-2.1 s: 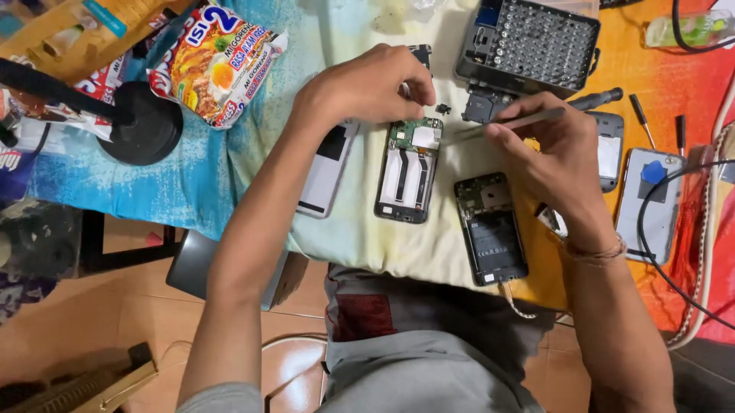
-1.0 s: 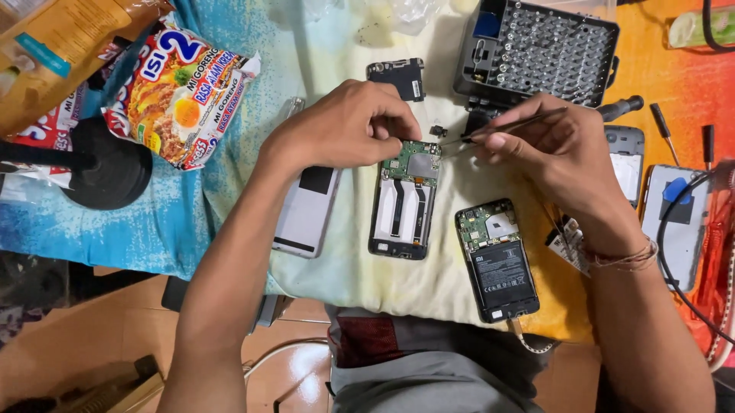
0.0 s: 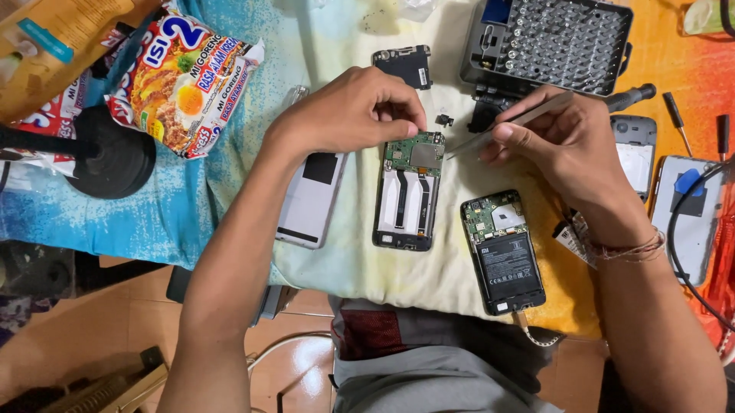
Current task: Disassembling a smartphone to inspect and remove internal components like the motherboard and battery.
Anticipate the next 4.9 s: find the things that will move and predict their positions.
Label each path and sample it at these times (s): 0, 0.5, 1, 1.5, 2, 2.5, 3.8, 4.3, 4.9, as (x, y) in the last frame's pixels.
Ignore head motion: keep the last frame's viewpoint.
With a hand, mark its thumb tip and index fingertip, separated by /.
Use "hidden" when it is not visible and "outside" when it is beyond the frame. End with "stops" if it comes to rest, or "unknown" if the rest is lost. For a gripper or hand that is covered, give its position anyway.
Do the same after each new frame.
metal tweezers: (508, 126) (508, 126) (506, 126) (506, 127) (497, 143) (490, 153) (472, 158) (459, 167) (458, 168)
left hand: (413, 131)/(422, 135) (414, 125)/(424, 133) (414, 125)/(423, 135) (419, 130)/(416, 138) (413, 131)/(417, 139) (411, 131)/(417, 140) (415, 129)/(410, 137) stops
right hand: (490, 130)/(494, 128) (489, 130)/(492, 128) (488, 132)/(488, 129) (490, 132)/(490, 128) (477, 159)/(477, 147) (471, 167)/(470, 156) (451, 174)/(454, 160) (447, 184)/(448, 169) (448, 183)/(448, 170)

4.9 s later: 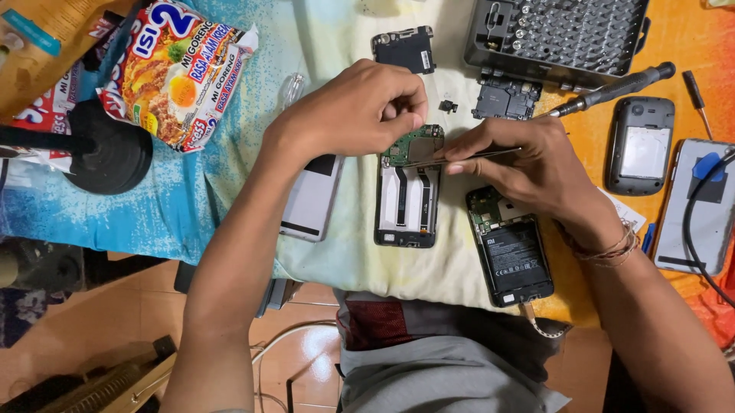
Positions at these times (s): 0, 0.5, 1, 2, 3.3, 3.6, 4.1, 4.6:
metal tweezers: (462, 157) (514, 124) (506, 130) (502, 134) stops
left hand: (414, 118)/(408, 127) (406, 125)/(409, 139) (410, 126)/(411, 137) (403, 121)/(413, 136) (412, 125)/(424, 124) (412, 123)/(419, 123) (405, 124)/(416, 118) (391, 122)/(415, 117)
right hand: (451, 173)/(451, 159) (491, 133)/(504, 125) (482, 146)/(490, 135) (482, 148)/(489, 142) stops

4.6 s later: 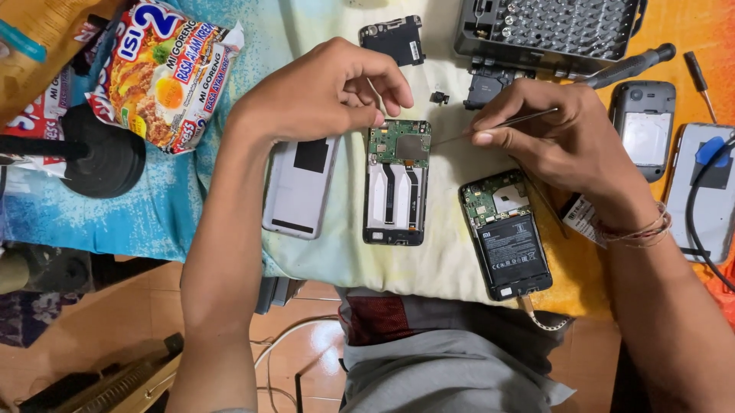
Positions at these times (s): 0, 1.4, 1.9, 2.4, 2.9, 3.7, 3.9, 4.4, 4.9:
metal tweezers: (494, 127) (508, 117) (537, 108) (540, 147) (545, 166) (563, 182) (571, 184) (560, 183) (562, 182)
opened smartphone frame with empty battery bay: (396, 182) (397, 187) (423, 211) (457, 209) (471, 204) (465, 193) (469, 194) (462, 193) (462, 194)
green motherboard: (400, 142) (409, 146) (427, 171) (453, 202) (464, 201) (456, 190) (460, 191) (452, 190) (452, 192)
left hand: (381, 117)/(405, 110) (441, 164)/(400, 122) (440, 190)/(427, 154) (470, 236)/(440, 165) (481, 243)/(416, 169) (475, 235)/(443, 149) (475, 234)/(443, 148) (468, 238)/(436, 154) (465, 238)/(432, 154)
right hand: (474, 140)/(480, 134) (484, 124)/(499, 116) (512, 115)/(524, 113) (523, 163)/(524, 176) (500, 229)/(538, 189) (479, 212)/(550, 192) (482, 210)/(548, 198) (476, 217)/(542, 196) (473, 225)/(547, 196)

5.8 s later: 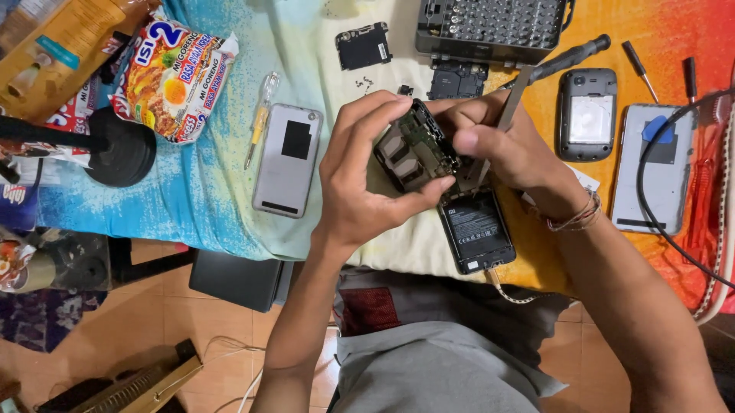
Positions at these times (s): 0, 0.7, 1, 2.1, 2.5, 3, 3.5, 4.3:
metal tweezers: (503, 124) (502, 87) (459, 113) (436, 123) (435, 122) (433, 123) (448, 111) (467, 107)
opened smartphone frame with empty battery bay: (416, 150) (381, 177) (373, 193) (367, 195) (365, 196) (373, 200) (376, 193) (381, 179)
green motherboard: (416, 147) (387, 150) (368, 160) (360, 164) (357, 163) (361, 169) (368, 161) (375, 146)
left hand: (449, 175)/(401, 104) (406, 165)/(363, 125) (397, 161)/(353, 137) (332, 153)/(340, 151) (360, 161)/(341, 148) (374, 166)/(353, 146) (375, 164)/(353, 142) (386, 153)/(367, 130)
right hand: (452, 139)/(492, 143) (489, 47)/(470, 96) (422, 134)/(422, 122) (406, 137)/(407, 133) (402, 137)/(405, 134) (395, 138)/(401, 139) (412, 117)/(418, 123) (434, 115)/(435, 135)

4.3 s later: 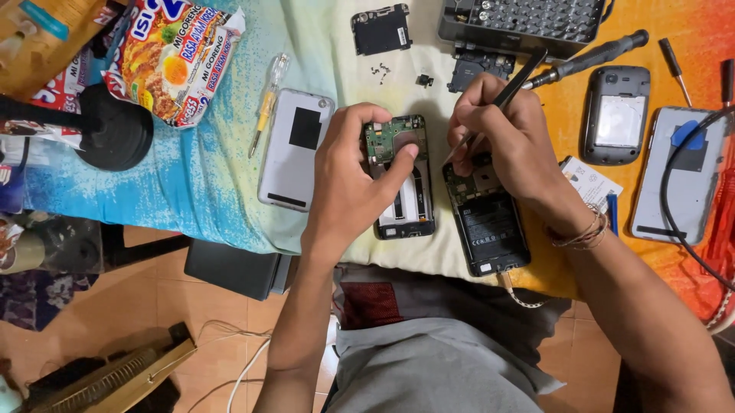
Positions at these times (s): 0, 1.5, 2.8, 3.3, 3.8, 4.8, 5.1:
metal tweezers: (498, 103) (501, 100) (501, 99) (500, 103) (501, 107) (500, 127) (500, 135)
opened smartphone frame with empty battery bay: (400, 177) (406, 189) (406, 189) (406, 189) (408, 192) (434, 151) (434, 159)
green motherboard: (395, 141) (406, 152) (406, 152) (406, 152) (415, 153) (428, 158) (427, 167)
left hand: (407, 149)/(387, 123) (394, 128)/(406, 133) (406, 128)/(406, 140) (407, 133)/(405, 126) (437, 152)/(395, 139) (457, 163)/(426, 144) (453, 188)/(402, 146)
right hand: (460, 109)/(460, 132) (471, 104)/(462, 123) (472, 102)/(461, 120) (470, 111)/(459, 124) (470, 111)/(460, 122) (457, 140)/(444, 147) (457, 168)/(441, 153)

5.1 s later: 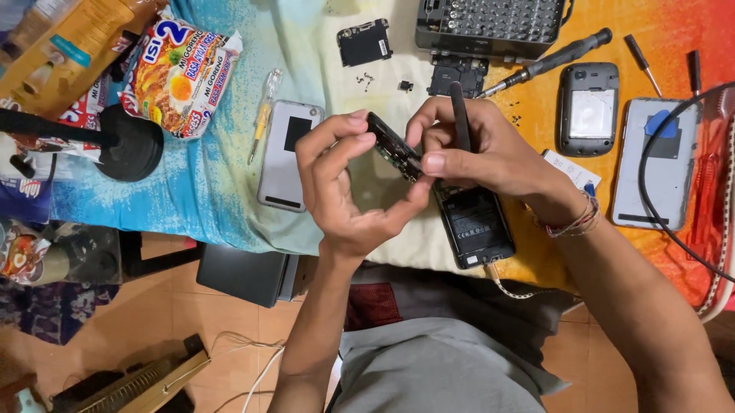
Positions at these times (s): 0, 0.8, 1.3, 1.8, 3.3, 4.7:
metal tweezers: (462, 126) (458, 139) (458, 140) (460, 141) (463, 141) (487, 114)
opened smartphone frame with empty battery bay: (396, 148) (394, 167) (392, 170) (393, 171) (394, 174) (400, 162)
green motherboard: (393, 156) (392, 175) (390, 177) (390, 177) (390, 180) (395, 113)
left hand: (419, 175)/(369, 138) (422, 203)/(352, 164) (423, 209)/(344, 148) (425, 203)/(358, 149) (422, 205)/(361, 142) (374, 164)/(357, 123)
right hand: (423, 158)/(413, 147) (420, 187)/(411, 162) (421, 191)/(410, 162) (423, 191)/(412, 162) (423, 194)/(410, 167) (423, 132)/(427, 74)

